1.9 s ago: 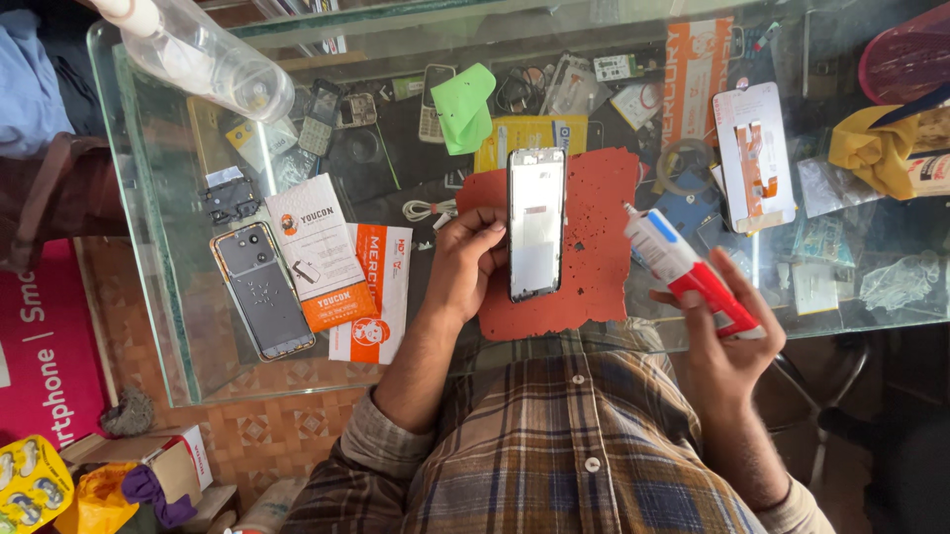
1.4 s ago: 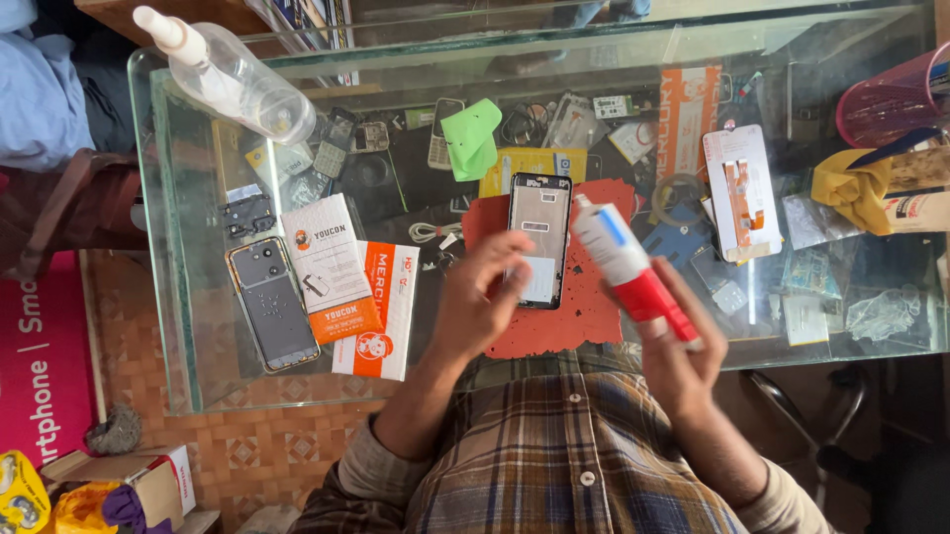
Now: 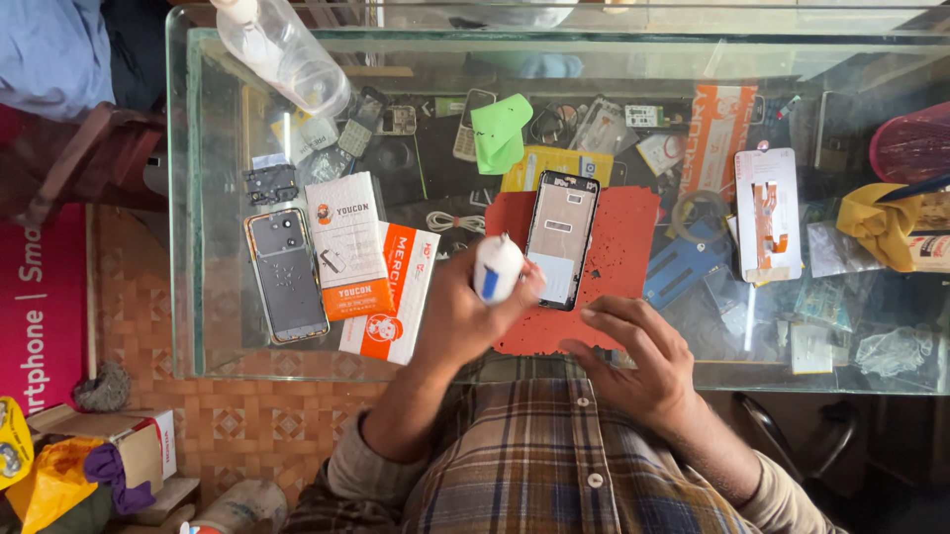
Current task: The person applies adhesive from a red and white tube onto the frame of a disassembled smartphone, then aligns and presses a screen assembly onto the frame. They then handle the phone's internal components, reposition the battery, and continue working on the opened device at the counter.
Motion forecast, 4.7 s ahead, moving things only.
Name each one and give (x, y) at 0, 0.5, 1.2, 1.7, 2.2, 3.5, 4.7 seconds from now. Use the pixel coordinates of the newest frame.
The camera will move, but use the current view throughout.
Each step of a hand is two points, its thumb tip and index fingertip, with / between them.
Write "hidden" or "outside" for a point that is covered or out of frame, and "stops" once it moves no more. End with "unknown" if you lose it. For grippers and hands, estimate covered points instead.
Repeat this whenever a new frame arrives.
red and white adhesive tube: (496, 271) (542, 312) (566, 360) (573, 353) (567, 345) (847, 208) (847, 208)
smartphone frame: (560, 240) (560, 240) (560, 240) (560, 240) (560, 240) (560, 240) (541, 246)
left hand: (535, 284)/(521, 269) (589, 334)/(576, 321) (582, 381)/(567, 334) (577, 364)/(568, 326) (559, 363)/(555, 321) (455, 299)/(464, 278) (515, 342)/(469, 248)
right hand: (567, 338)/(592, 310) (623, 318)/(632, 306) (634, 381)/(635, 363) (635, 365)/(638, 349) (621, 366)/(613, 342) (879, 273)/(841, 289) (655, 217)/(627, 189)

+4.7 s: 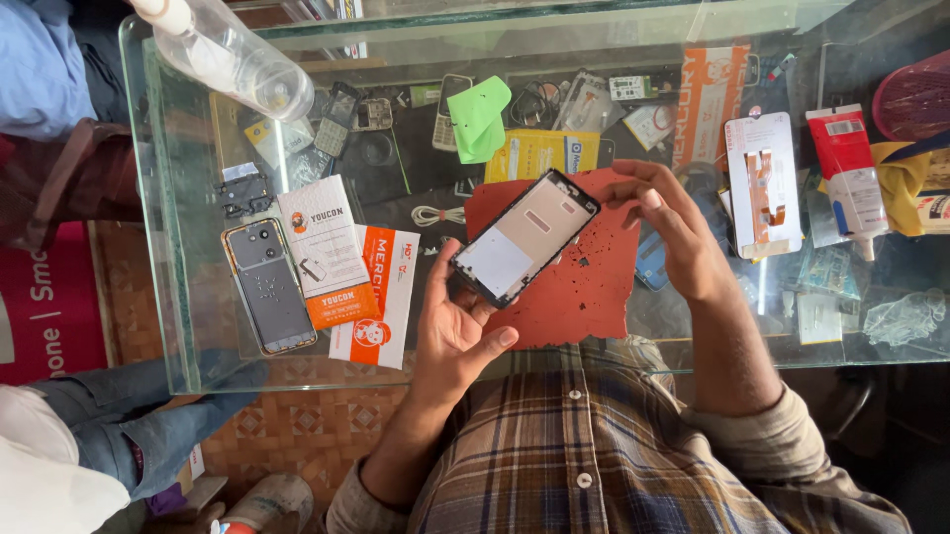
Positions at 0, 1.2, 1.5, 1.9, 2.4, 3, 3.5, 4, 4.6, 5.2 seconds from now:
smartphone frame: (525, 237) (564, 226) (559, 243) (576, 263) (579, 272) (569, 283) (573, 278) (580, 279) (529, 285) (522, 288)
left hand: (510, 334)/(458, 241) (473, 248)/(529, 240) (486, 268)/(515, 237) (525, 312)/(494, 239) (531, 332)/(488, 238) (529, 353)/(466, 246) (526, 350)/(475, 240) (547, 354)/(479, 250) (511, 349)/(439, 256) (513, 343)/(451, 241)
right hand: (647, 196)/(618, 166) (606, 220)/(615, 222) (610, 231)/(622, 229) (617, 253)/(631, 240) (629, 297)/(642, 274) (641, 328)/(647, 317) (661, 309)/(639, 263) (644, 297)/(643, 283) (664, 263)/(663, 226) (728, 227)/(789, 227)

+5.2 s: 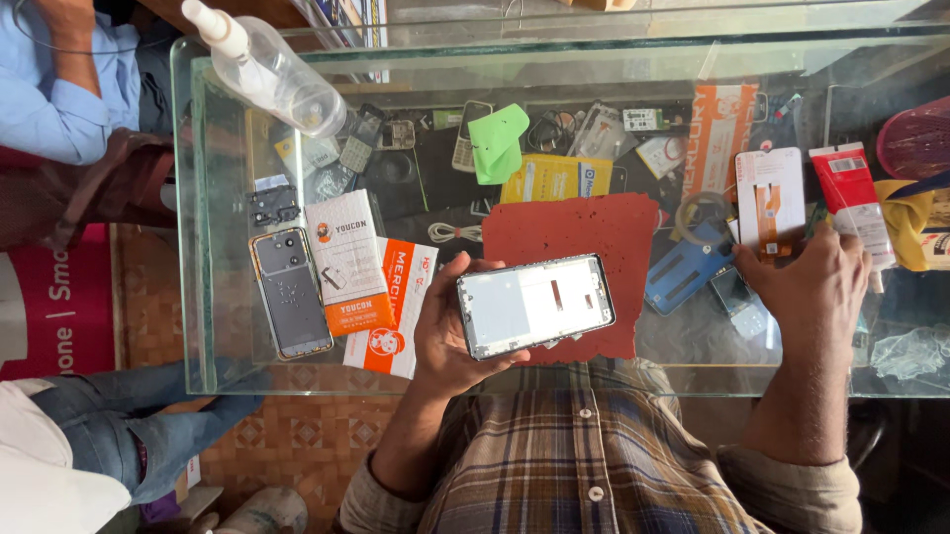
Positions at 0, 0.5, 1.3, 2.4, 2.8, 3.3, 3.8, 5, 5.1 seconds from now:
smartphone frame: (534, 304) (536, 304) (532, 304) (528, 303) (531, 306) (536, 327) (560, 347) (488, 271) (492, 263)
replacement screen with orange flex cable: (770, 205) (762, 214) (752, 214) (770, 220) (804, 216) (814, 294) (679, 350) (620, 242) (616, 241)
left hand: (522, 360)/(466, 257) (523, 352)/(455, 253) (517, 348)/(457, 252) (512, 348)/(457, 254) (516, 352)/(461, 257) (515, 377)/(470, 268) (537, 408)/(496, 283) (429, 309)/(435, 257) (431, 294)/(450, 260)
right hand: (737, 257)/(797, 259) (763, 226)/(794, 228) (765, 256)/(761, 228) (748, 281)/(767, 207) (857, 262)/(760, 215) (757, 398)/(779, 258) (690, 434)/(705, 297) (646, 238)/(653, 231) (640, 236)/(651, 230)

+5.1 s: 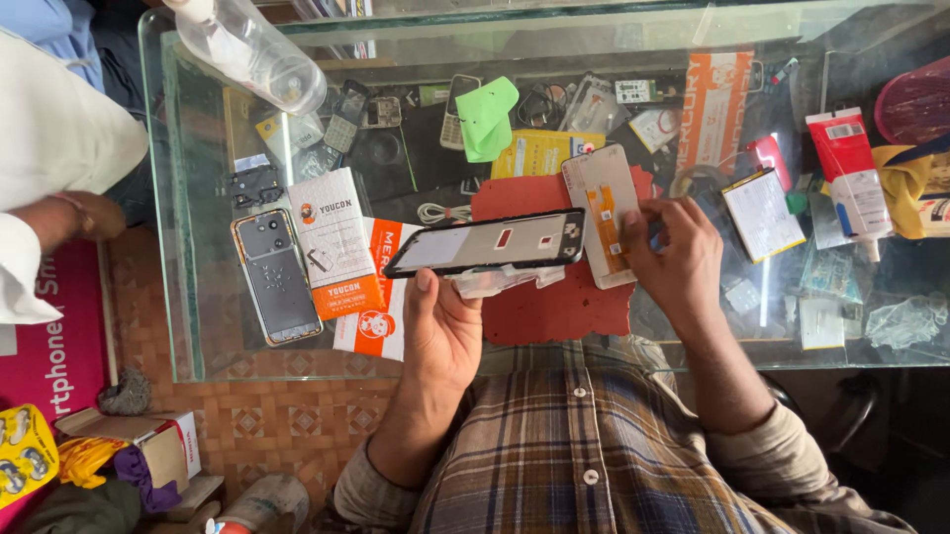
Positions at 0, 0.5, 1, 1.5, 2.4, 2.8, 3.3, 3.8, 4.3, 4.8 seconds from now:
smartphone frame: (484, 243) (548, 255) (562, 284) (543, 278) (446, 275) (450, 274) (448, 274) (460, 282) (460, 284) (484, 298)
replacement screen with orange flex cable: (609, 215) (604, 192) (604, 192) (604, 192) (604, 192) (604, 192) (604, 192) (604, 207) (649, 208) (726, 188)
left hand: (422, 275)/(441, 241) (502, 309)/(461, 239) (532, 347)/(459, 257) (519, 343)/(446, 258) (421, 338)/(348, 260) (426, 332)/(364, 258) (431, 328)/(357, 257) (452, 339)/(364, 266) (450, 340)/(366, 265) (469, 353)/(391, 267)
right hand: (634, 213)/(645, 206) (604, 287)/(597, 275) (617, 320)/(613, 310) (608, 324)/(603, 315) (636, 268)/(629, 252) (631, 256)/(630, 247) (610, 268)/(660, 225) (591, 262)/(645, 213) (670, 229)/(654, 208) (789, 216)/(704, 184)

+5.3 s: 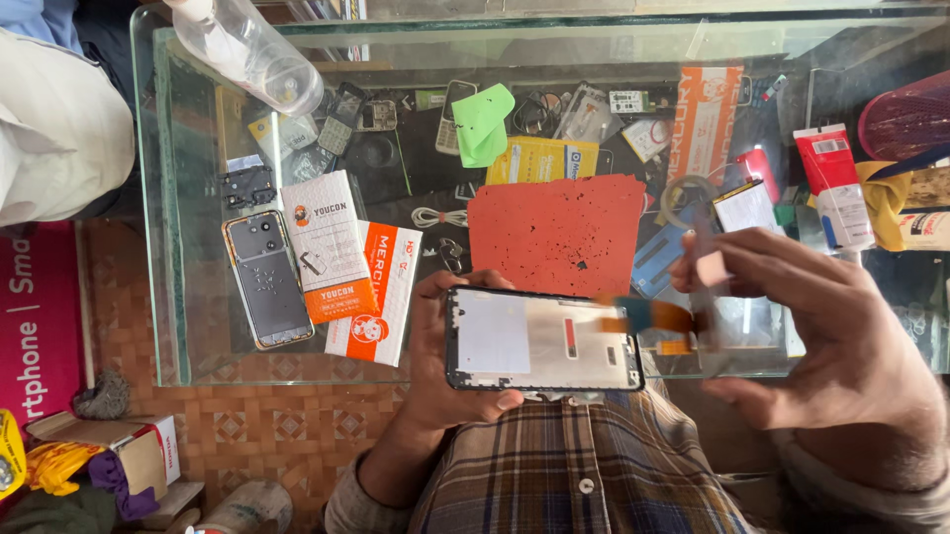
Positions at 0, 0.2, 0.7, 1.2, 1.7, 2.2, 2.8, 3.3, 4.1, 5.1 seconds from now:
smartphone frame: (543, 341) (553, 346) (554, 347) (557, 348) (567, 343) (566, 340) (568, 340) (576, 330) (573, 327) (595, 340)
replacement screen with orange flex cable: hidden (651, 330) (640, 350) (623, 355) (582, 337) (572, 341) (569, 340) (537, 342) (553, 335) (531, 373)
left hand: (519, 396)/(463, 281) (530, 400)/(474, 281) (534, 408)/(475, 284) (541, 409)/(483, 283) (558, 399)/(500, 270) (558, 394)/(500, 265) (562, 393)/(507, 267) (574, 380)/(519, 263) (555, 374)/(504, 254) (581, 400)/(539, 271)
right hand: (706, 391)/(701, 253) (689, 406)/(667, 268) (687, 407)/(657, 280) (679, 408)/(643, 273) (660, 384)/(633, 262) (656, 390)/(626, 266) (650, 385)/(620, 263) (647, 365)/(623, 258) (661, 368)/(631, 260) (645, 396)/(622, 280)

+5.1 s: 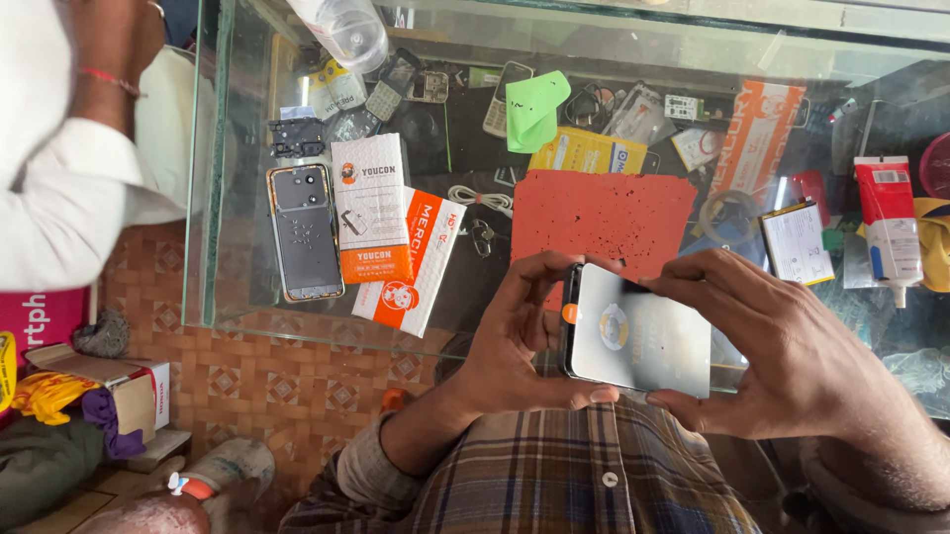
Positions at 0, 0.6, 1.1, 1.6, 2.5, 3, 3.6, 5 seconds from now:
smartphone frame: (625, 338) (630, 341) (634, 365) (638, 376) (607, 334) (599, 330) (644, 277) (653, 346)
replacement screen with orange flex cable: (640, 334) (639, 339) (641, 362) (646, 373) (607, 331) (599, 327) (645, 269) (653, 339)
left hand: (601, 396)/(577, 262) (606, 405)/(591, 263) (601, 432)/(601, 294) (610, 441)/(597, 311) (525, 301)/(576, 247) (525, 293)/(577, 250) (523, 287)/(565, 286) (641, 364)/(645, 326)
right hand: (665, 401)/(659, 282) (661, 409)/(657, 288) (661, 420)/(642, 336) (663, 423)/(642, 345) (709, 450)/(696, 368) (684, 375)/(693, 380) (719, 275)/(749, 240) (651, 353)/(689, 351)

